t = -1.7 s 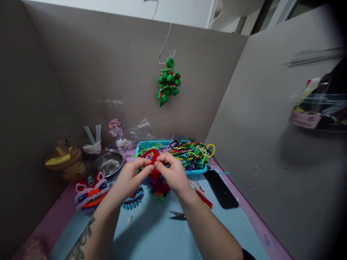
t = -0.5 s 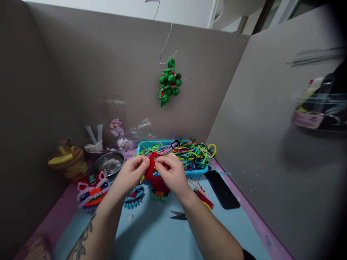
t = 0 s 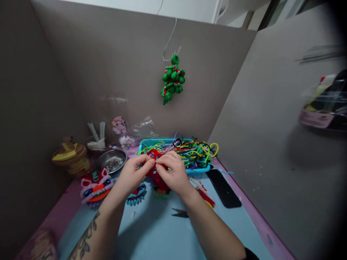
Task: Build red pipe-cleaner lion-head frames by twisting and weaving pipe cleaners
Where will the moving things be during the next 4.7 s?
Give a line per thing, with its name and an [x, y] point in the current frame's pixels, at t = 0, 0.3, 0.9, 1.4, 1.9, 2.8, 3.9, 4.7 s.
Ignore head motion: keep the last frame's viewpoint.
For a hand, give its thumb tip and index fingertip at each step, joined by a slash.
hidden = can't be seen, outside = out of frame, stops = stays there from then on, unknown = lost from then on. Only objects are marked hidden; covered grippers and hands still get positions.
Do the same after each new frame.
red pipe-cleaner lion-head frame: [155, 163] [155, 164] [157, 169] [160, 160] [159, 157] [156, 151] [167, 154] [159, 161]
left hand: [155, 162]/[151, 171] [155, 162]/[151, 171] [155, 161]/[153, 169] [153, 161]/[155, 161] [155, 163]/[157, 165] [152, 159]/[152, 162] [144, 153]/[146, 147] [150, 159]/[153, 152]
right hand: [157, 164]/[154, 169] [158, 164]/[157, 171] [158, 162]/[160, 167] [166, 153]/[167, 158] [165, 154]/[166, 158] [156, 166]/[153, 167] [170, 151]/[171, 152] [162, 153]/[164, 158]

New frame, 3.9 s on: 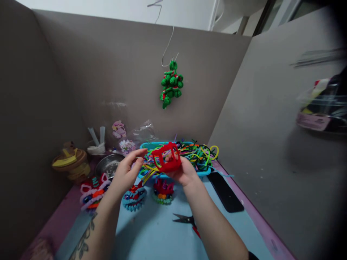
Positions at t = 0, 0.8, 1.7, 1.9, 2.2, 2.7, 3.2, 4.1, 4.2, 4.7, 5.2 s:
red pipe-cleaner lion-head frame: [167, 157] [159, 165] [160, 164] [155, 162] [158, 169] [158, 167] [158, 169] [155, 169] stops
left hand: [144, 158]/[146, 151] [149, 164]/[153, 156] [148, 164]/[150, 164] [149, 165]/[150, 169] [154, 168]/[154, 173] [155, 171]/[155, 175] [153, 167]/[151, 173] [156, 165]/[155, 170] [156, 165]/[154, 172] [155, 168]/[153, 175] [154, 165]/[153, 172]
right hand: [170, 155]/[170, 155] [162, 157]/[164, 162] [165, 156]/[165, 159] [173, 152]/[169, 149] [164, 166]/[159, 161] [163, 168]/[160, 169] [167, 162]/[163, 155] [162, 164]/[160, 167] [162, 165]/[159, 168] [159, 168]/[158, 173] [160, 166]/[157, 171]

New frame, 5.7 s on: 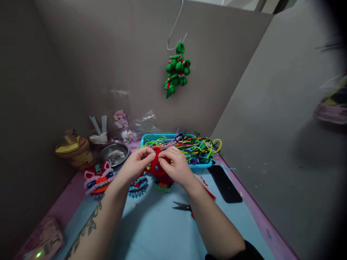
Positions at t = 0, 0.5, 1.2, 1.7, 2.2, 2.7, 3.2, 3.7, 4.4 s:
red pipe-cleaner lion-head frame: [157, 161] [157, 158] [134, 135] [123, 132] [128, 133] [127, 133] [126, 133] [122, 132] [111, 132]
left hand: [158, 154]/[154, 159] [159, 154]/[158, 159] [126, 138]/[126, 141] [116, 137]/[116, 136] [122, 138]/[122, 138] [120, 138]/[120, 138] [119, 137]/[120, 139] [114, 137]/[117, 138] [103, 136]/[107, 136]
right hand: [160, 158]/[158, 162] [161, 156]/[159, 160] [201, 137]/[197, 138] [162, 145]/[160, 142] [173, 162]/[174, 161] [171, 168]/[170, 161] [159, 143]/[156, 144] [150, 147]/[150, 144] [157, 105]/[158, 106]

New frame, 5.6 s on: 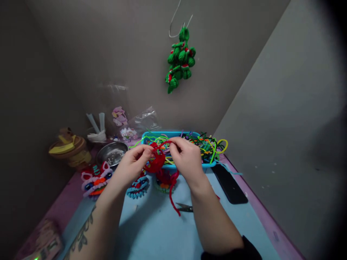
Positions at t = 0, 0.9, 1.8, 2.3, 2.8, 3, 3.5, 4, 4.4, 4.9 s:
red pipe-cleaner lion-head frame: [155, 158] [153, 158] [158, 155] [158, 150] [156, 151] [157, 153] [157, 154] [157, 151] [157, 150] [159, 146]
long red pipe cleaner: [176, 176] [186, 181] [187, 180] [183, 179] [182, 180] [181, 180] [179, 181] hidden hidden hidden
left hand: [154, 150]/[156, 153] [150, 153]/[152, 162] [148, 150]/[150, 143] [149, 154]/[151, 151] [150, 155]/[150, 154] [152, 156]/[152, 155] [152, 156]/[155, 154] [153, 157]/[155, 157] [155, 157]/[155, 158] [153, 153]/[155, 154]
right hand: [173, 144]/[166, 143] [163, 158]/[157, 160] [167, 153]/[165, 156] [166, 152]/[163, 155] [166, 150]/[163, 152] [165, 151]/[160, 153] [165, 149]/[160, 152] [161, 150]/[156, 153] [161, 149]/[156, 152] [153, 153]/[156, 148]

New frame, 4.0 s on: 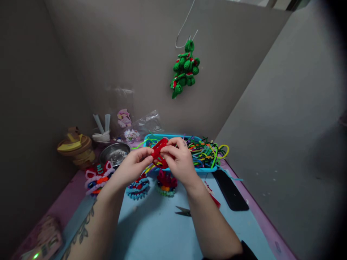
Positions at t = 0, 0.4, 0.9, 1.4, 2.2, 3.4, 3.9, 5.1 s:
left hand: [156, 158]/[158, 159] [159, 158]/[158, 159] [156, 154]/[158, 155] [157, 155]/[160, 157] [158, 157]/[161, 157] [154, 153]/[154, 152] [156, 153]/[155, 160] [154, 159]/[154, 164]
right hand: [164, 151]/[159, 154] [165, 151]/[159, 154] [156, 154]/[160, 149] [160, 153]/[161, 155] [162, 152]/[165, 158] [163, 151]/[161, 153] [163, 151]/[159, 153] [166, 147]/[165, 154]

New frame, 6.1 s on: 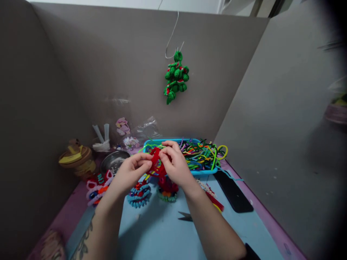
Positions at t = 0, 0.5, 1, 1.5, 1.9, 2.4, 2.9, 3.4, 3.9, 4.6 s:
red pipe-cleaner lion-head frame: [157, 162] [157, 160] [158, 159] [157, 160] [152, 158] [142, 151] [138, 151] [155, 160] stops
long red pipe cleaner: hidden hidden hidden hidden hidden [157, 149] [161, 145] [171, 138] [168, 137] [162, 138]
left hand: [153, 162]/[153, 160] [155, 162]/[154, 157] [157, 164]/[156, 160] [156, 162]/[157, 163] [148, 157]/[148, 163] [138, 152]/[137, 157] [135, 152]/[135, 157] [150, 161]/[149, 168] [151, 161]/[150, 167] [149, 156]/[149, 162]
right hand: [162, 154]/[159, 158] [159, 158]/[157, 159] [160, 156]/[160, 158] [159, 157]/[159, 162] [164, 155]/[162, 149] [161, 162]/[163, 163] [164, 158]/[169, 164] [175, 144]/[172, 148] [170, 146]/[169, 151] [164, 150]/[169, 148]

